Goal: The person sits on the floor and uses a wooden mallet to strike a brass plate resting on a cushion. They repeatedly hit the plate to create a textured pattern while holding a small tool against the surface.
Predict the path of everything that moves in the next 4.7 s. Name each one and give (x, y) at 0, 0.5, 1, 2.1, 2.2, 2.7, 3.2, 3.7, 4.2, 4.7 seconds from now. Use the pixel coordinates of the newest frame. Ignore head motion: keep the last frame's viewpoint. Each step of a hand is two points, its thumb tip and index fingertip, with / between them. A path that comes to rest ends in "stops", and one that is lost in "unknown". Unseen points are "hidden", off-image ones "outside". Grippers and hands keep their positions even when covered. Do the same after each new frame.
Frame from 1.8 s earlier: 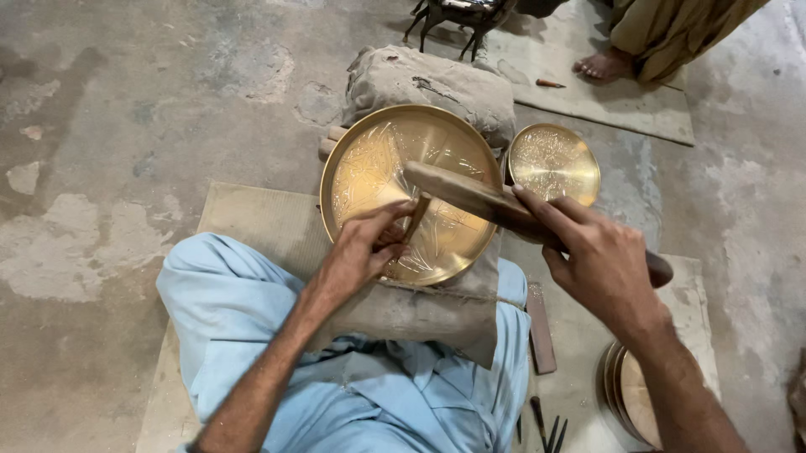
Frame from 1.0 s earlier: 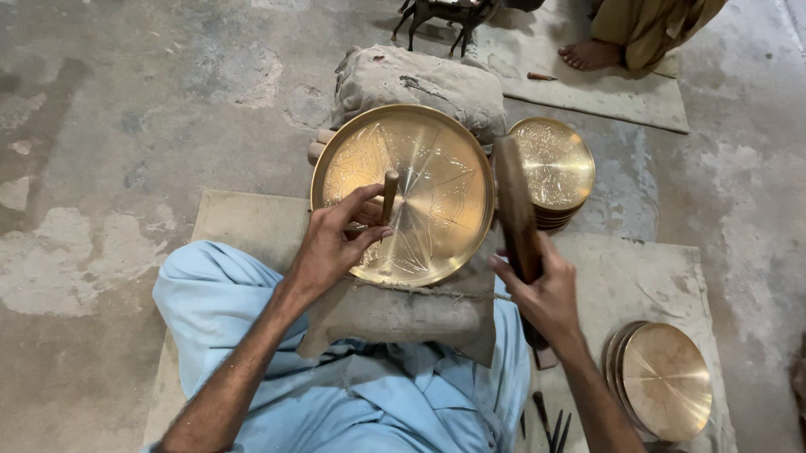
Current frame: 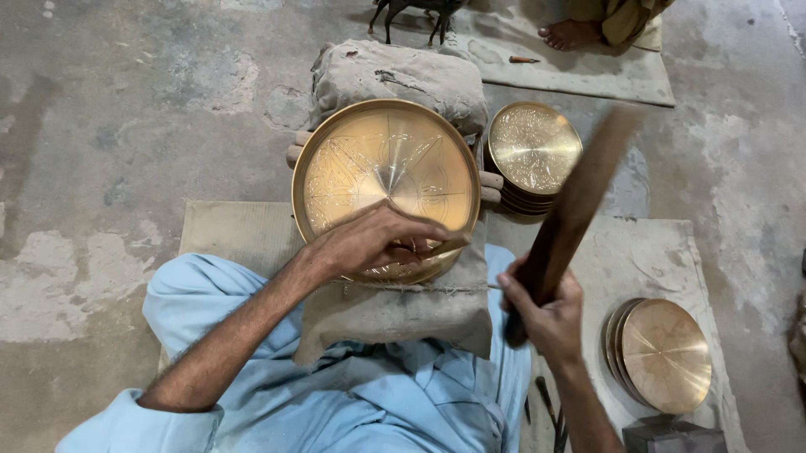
long wooden mallet stick: (564, 233) (524, 304) (532, 288) (557, 275) (529, 279) (524, 302) (531, 303) (520, 322) (515, 337) (523, 355)
small engraving chisel: (438, 250) (443, 265) (438, 252) (433, 244) (433, 246) (434, 244) (437, 251) (437, 268) (437, 289) (432, 288)
left hand: (416, 258)/(454, 232) (416, 273)/(450, 253) (415, 262)/(442, 243) (407, 259)/(437, 227) (407, 262)/(435, 230) (412, 262)/(440, 227) (412, 257)/(442, 234) (414, 272)/(445, 255) (412, 269)/(446, 274) (406, 273)/(440, 274)
right hand: (505, 281)/(518, 268) (528, 324)/(543, 288) (535, 313)/(549, 271) (536, 301)/(569, 253) (541, 314)/(543, 261) (518, 331)/(532, 277) (531, 330)/(546, 279) (525, 347)/(539, 304) (513, 349)/(528, 323) (511, 349)/(535, 324)

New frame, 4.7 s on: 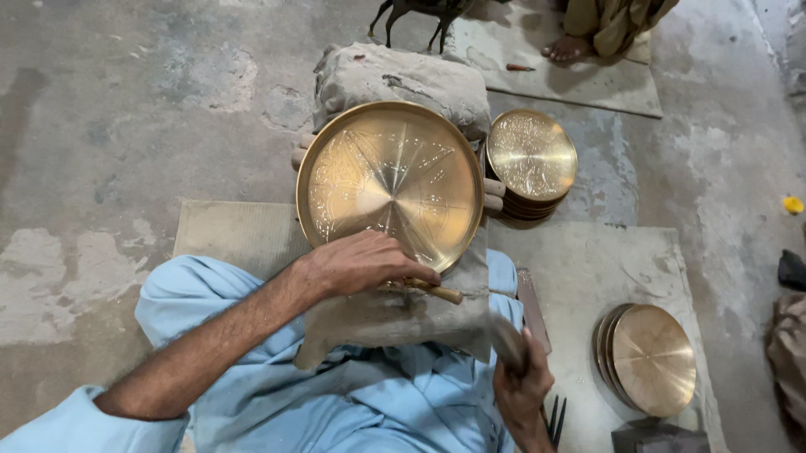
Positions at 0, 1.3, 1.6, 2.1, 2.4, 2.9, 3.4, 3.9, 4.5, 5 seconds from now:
long wooden mallet stick: (516, 357) (533, 297) (541, 306) (520, 322) (525, 309) (517, 203) (497, 179) (475, 159) (507, 180) (521, 232)
small engraving chisel: (432, 289) (428, 253) (428, 257) (426, 260) (386, 225) (380, 222) (362, 220) (357, 224) (363, 224) (414, 241)
left hand: (406, 274)/(439, 276) (402, 261)/(430, 237) (405, 262)/(431, 242) (399, 272)/(426, 249) (383, 258)/(387, 205) (376, 252)/(375, 205) (374, 248)/(355, 205) (373, 247)/(346, 212) (377, 251)/(355, 211) (396, 264)/(417, 228)
right hand: (505, 351)/(529, 327) (525, 316)/(550, 268) (519, 325)/(556, 278) (511, 336)/(532, 288) (517, 334)/(529, 278) (523, 239)/(515, 176) (500, 210)/(467, 152) (487, 186)/(449, 124) (495, 207)/(458, 160) (534, 261)/(520, 204)

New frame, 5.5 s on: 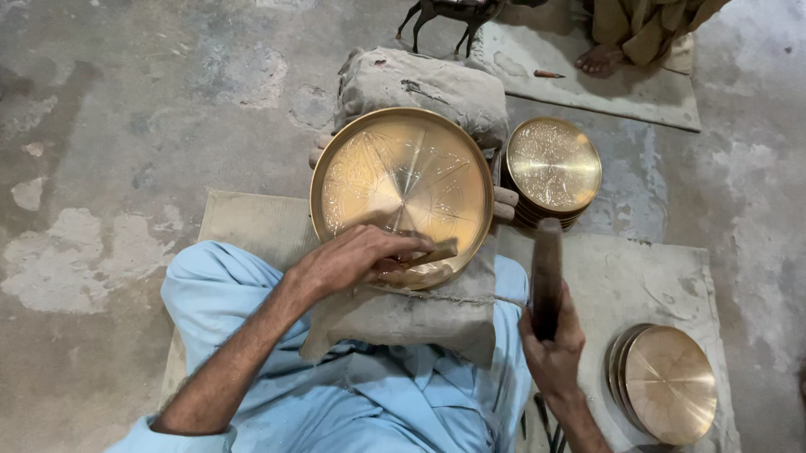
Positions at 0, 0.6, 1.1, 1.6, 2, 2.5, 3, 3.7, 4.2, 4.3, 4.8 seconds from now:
long wooden mallet stick: (547, 302) (563, 319) (543, 281) (528, 225) (525, 218) (493, 194) (487, 194) (478, 192) (489, 191) (496, 194) (499, 197)
small engraving chisel: (427, 255) (376, 219) (392, 237) (397, 233) (392, 232) (370, 241) (368, 248) (374, 244) (377, 241) stops
left hand: (398, 257)/(432, 245) (387, 249)/(371, 202) (397, 266)/(388, 219) (392, 259)/(391, 212) (397, 260)/(389, 217) (387, 259)/(365, 232) (386, 264)/(364, 240) (389, 264)/(369, 237) (394, 261)/(369, 226) (393, 260)/(365, 223) (394, 261)/(372, 226)
right hand: (527, 307)/(565, 274) (524, 329)/(543, 304) (527, 316)/(541, 276) (537, 259)/(532, 197) (528, 235)/(494, 196) (503, 206)/(455, 170) (481, 199)/(434, 172) (482, 215)/(442, 168) (490, 226)/(471, 164) (500, 221)/(476, 168) (494, 213)/(461, 174)

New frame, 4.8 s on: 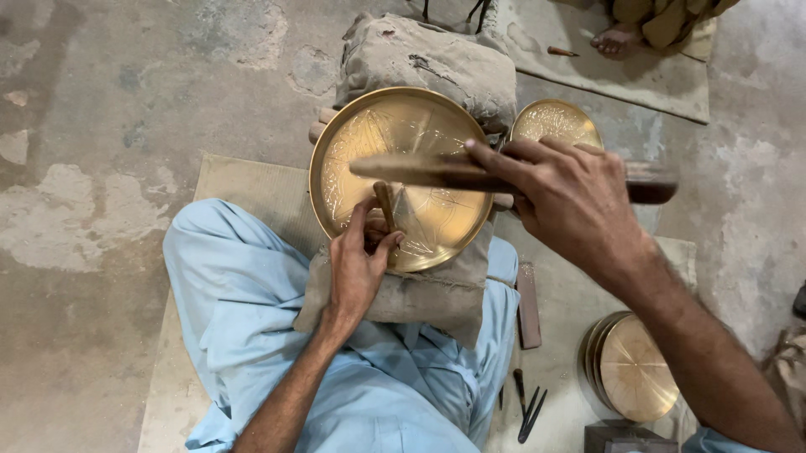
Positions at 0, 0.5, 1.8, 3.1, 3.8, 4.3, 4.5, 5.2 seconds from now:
long wooden mallet stick: (516, 176) (529, 197) (544, 220) (545, 227) (537, 247) (535, 247) (532, 231) (500, 178)
small engraving chisel: (387, 211) (408, 210) (421, 214) (426, 217) (429, 223) (423, 222) (411, 214) (379, 213)
left hand: (399, 233)/(379, 196) (407, 238)/(400, 190) (412, 243)/(420, 199) (412, 240)/(427, 200) (411, 245)/(433, 203) (408, 243)/(426, 203) (403, 238)/(409, 195) (391, 235)/(371, 199)
right hand: (508, 192)/(479, 149) (538, 218)/(522, 170) (546, 254)/(549, 205) (542, 262)/(555, 200) (546, 278)/(545, 223) (545, 274)/(533, 223) (543, 253)/(523, 202) (505, 196)/(472, 152)

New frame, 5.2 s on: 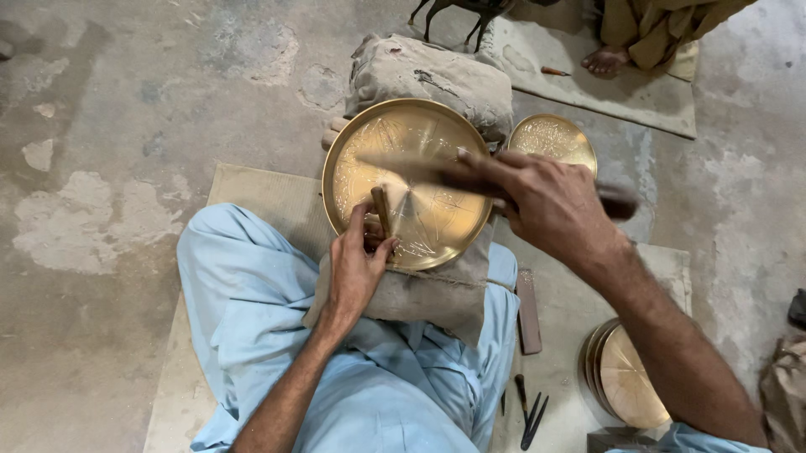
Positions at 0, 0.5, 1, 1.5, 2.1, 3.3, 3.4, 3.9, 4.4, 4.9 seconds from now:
long wooden mallet stick: (499, 180) (484, 162) (488, 162) (541, 216) (522, 281) (540, 285) (524, 297) (536, 268) (516, 191) (531, 220)
small engraving chisel: (383, 216) (381, 219) (386, 215) (424, 219) (443, 231) (437, 239) (438, 239) (400, 198) (332, 197) (355, 193)
left hand: (395, 238)/(375, 203) (395, 236)/(373, 204) (398, 240)/(382, 203) (415, 243)/(427, 200) (423, 250)/(446, 220) (406, 251)/(438, 223) (405, 250)/(439, 223) (395, 222)/(403, 184) (349, 225)/(328, 191) (372, 221)/(349, 182)
right hand: (504, 197)/(472, 156) (502, 193)/(476, 138) (502, 192)/(474, 132) (538, 249)/(549, 189) (528, 310)/(534, 262) (530, 303)/(557, 263) (520, 317)/(528, 269) (520, 293)/(541, 259) (490, 209)/(507, 192) (495, 239)/(514, 228)

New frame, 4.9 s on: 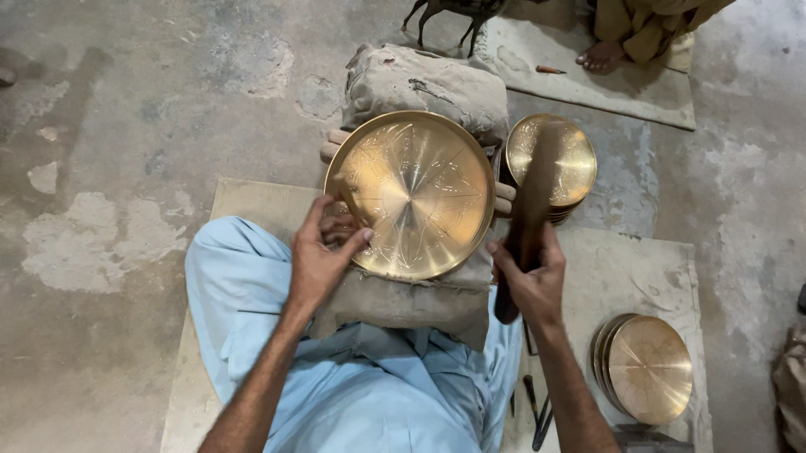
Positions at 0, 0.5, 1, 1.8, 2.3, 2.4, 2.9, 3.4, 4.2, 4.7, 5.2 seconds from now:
long wooden mallet stick: (528, 224) (485, 200) (466, 179) (497, 198) (483, 182) (504, 208) (509, 245) (508, 287) (509, 272) (511, 225) (489, 185)
small engraving chisel: (350, 205) (370, 217) (368, 217) (373, 222) (380, 219) (386, 220) (412, 225) (422, 233) (417, 236) (392, 215) (363, 218)
left hand: (368, 232)/(344, 195) (381, 239)/(363, 204) (378, 238)/(361, 206) (381, 241)/(364, 206) (387, 242)/(374, 205) (390, 241)/(382, 201) (401, 249)/(415, 209) (397, 254)/(426, 220) (394, 250)/(420, 220) (390, 238)/(396, 199) (376, 239)/(353, 205)
right hand: (492, 245)/(511, 232) (472, 239)/(484, 188) (485, 210)/(460, 155) (500, 201)/(462, 173) (497, 218)/(484, 157) (510, 213)/(473, 178) (521, 267)/(509, 219) (509, 317)/(512, 263) (510, 295)/(511, 250) (522, 245)/(495, 201) (491, 186)/(442, 165)

